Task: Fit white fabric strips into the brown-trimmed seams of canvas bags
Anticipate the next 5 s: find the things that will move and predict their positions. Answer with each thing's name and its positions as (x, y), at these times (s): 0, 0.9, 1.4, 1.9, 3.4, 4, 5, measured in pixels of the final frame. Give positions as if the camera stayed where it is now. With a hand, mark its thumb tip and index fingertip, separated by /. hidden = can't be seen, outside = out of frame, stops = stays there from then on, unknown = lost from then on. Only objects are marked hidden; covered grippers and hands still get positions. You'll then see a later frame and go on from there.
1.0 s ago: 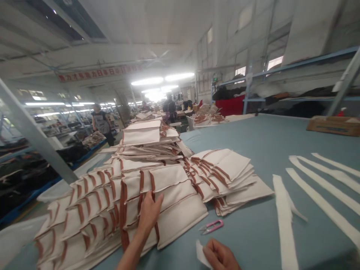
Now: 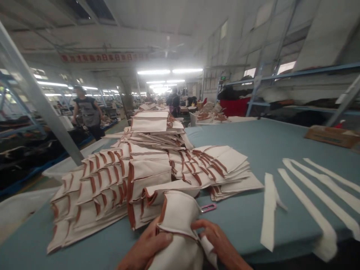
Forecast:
white fabric strip: (208, 251) (226, 262) outside (249, 269) outside outside outside
brown-trimmed canvas bag: (178, 234) (191, 251) outside (211, 267) outside outside outside
brown-trimmed canvas bag: (170, 192) (170, 192) (165, 182) stops
left hand: (170, 235)/(178, 210) (175, 243)/(190, 237) (172, 178)/(173, 177) unknown
right hand: (196, 226)/(191, 229) (194, 211)/(209, 220) (212, 264)/outside (225, 252)/outside outside outside outside

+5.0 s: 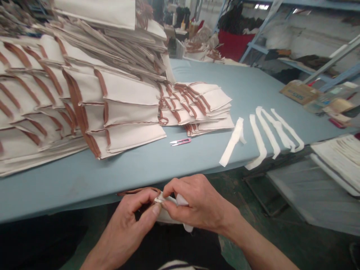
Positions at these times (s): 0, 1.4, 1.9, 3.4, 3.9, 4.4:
white fabric strip: (183, 205) (179, 198) (178, 222) (173, 197) (182, 189) (178, 179)
brown-trimmed canvas bag: (160, 210) (161, 210) (163, 220) (167, 232) (168, 221) (173, 208)
left hand: (161, 204)/(162, 217) (160, 201)/(169, 210) (157, 196)/(162, 211) (162, 210)/(145, 235) (165, 192)/(157, 215) (177, 183)/(174, 192)
right hand: (162, 201)/(164, 199) (164, 197)/(168, 198) (162, 196)/(164, 199) (163, 207)/(165, 210) (164, 183)/(166, 189) (167, 146)/(165, 154)

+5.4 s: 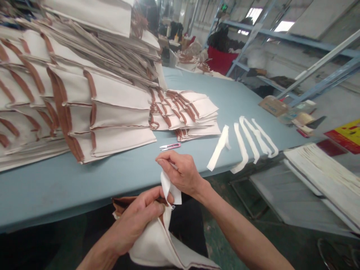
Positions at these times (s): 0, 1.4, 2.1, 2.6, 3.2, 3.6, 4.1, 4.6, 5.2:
white fabric strip: (170, 187) (171, 201) (181, 207) (179, 216) (168, 221) (178, 208) (175, 204) (166, 205) (162, 206)
brown-trimmed canvas bag: (157, 240) (170, 240) (170, 235) (155, 225) (145, 221) (147, 226) (160, 217) (151, 219) (148, 221)
left hand: (169, 208)/(171, 204) (168, 204)/(163, 215) (169, 202)/(167, 216) (156, 201)/(156, 191) (145, 202)/(143, 202) (146, 207)/(137, 215) (149, 194)/(149, 211) (152, 195)/(154, 214) (148, 197)/(147, 218)
right hand: (157, 160)/(154, 163) (171, 203)/(164, 185) (170, 212)/(176, 208) (173, 211)/(177, 217) (159, 222)/(158, 234) (156, 227)/(157, 243) (177, 202)/(175, 215) (160, 200)/(166, 208) (154, 203)/(162, 208)

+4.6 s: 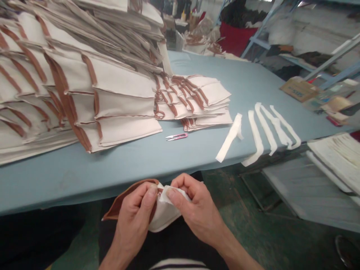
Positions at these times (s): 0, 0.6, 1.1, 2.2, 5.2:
white fabric strip: (170, 196) (167, 196) (168, 193) (155, 186) outside
brown-trimmed canvas bag: (155, 208) (152, 210) (156, 205) (148, 213) outside
left hand: (156, 185)/(158, 203) (152, 187)/(152, 207) (152, 183)/(151, 204) (149, 202)/(152, 220) (66, 249)/outside
right hand: (164, 190)/(171, 198) (158, 193)/(167, 198) (159, 189)/(165, 193) (153, 186)/(158, 201) (82, 236)/(76, 248)

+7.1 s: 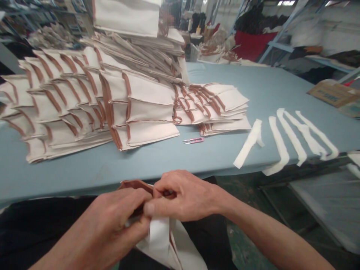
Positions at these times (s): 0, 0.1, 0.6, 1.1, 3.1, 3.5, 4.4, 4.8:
white fabric strip: (159, 234) (159, 231) (154, 225) (154, 225) (161, 227) (165, 225) (171, 218) (164, 215)
brown-trimmed canvas bag: (163, 238) (164, 242) (163, 238) (163, 239) (160, 214) (158, 207) (165, 206) (167, 210)
left hand: (147, 207)/(149, 216) (144, 209)/(147, 219) (140, 207)/(141, 218) (141, 211)/(146, 213) unknown
right hand: (147, 215)/(165, 212) (154, 219)/(162, 215) (161, 213)/(171, 208) (161, 213)/(167, 211) (163, 202)/(165, 211) (159, 198)/(163, 204) (176, 197)/(179, 204) (155, 196)/(169, 197)

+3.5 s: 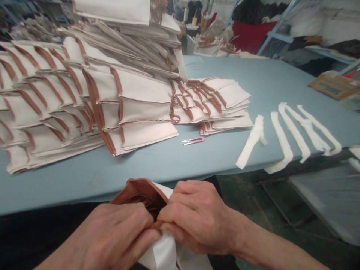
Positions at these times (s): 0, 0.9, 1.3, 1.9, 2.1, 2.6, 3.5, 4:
white fabric strip: (165, 251) (172, 240) (163, 234) (169, 240) (166, 250) (169, 247) hidden hidden
brown-trimmed canvas bag: (156, 229) (164, 225) (167, 227) (171, 227) (169, 226) (168, 228) (158, 233) (161, 239)
left hand: (152, 225)/(143, 239) (163, 212)/(146, 238) (158, 206)/(150, 227) (167, 212)/(158, 227) (161, 230)/(159, 241) (164, 221)/(158, 237) unknown
right hand: (156, 222)/(162, 225) (176, 215)/(181, 220) (153, 211)/(169, 209) (164, 227)/(173, 219) (162, 239)/(172, 228) (163, 223)/(176, 226) (184, 248)/(191, 257) outside/(190, 253)

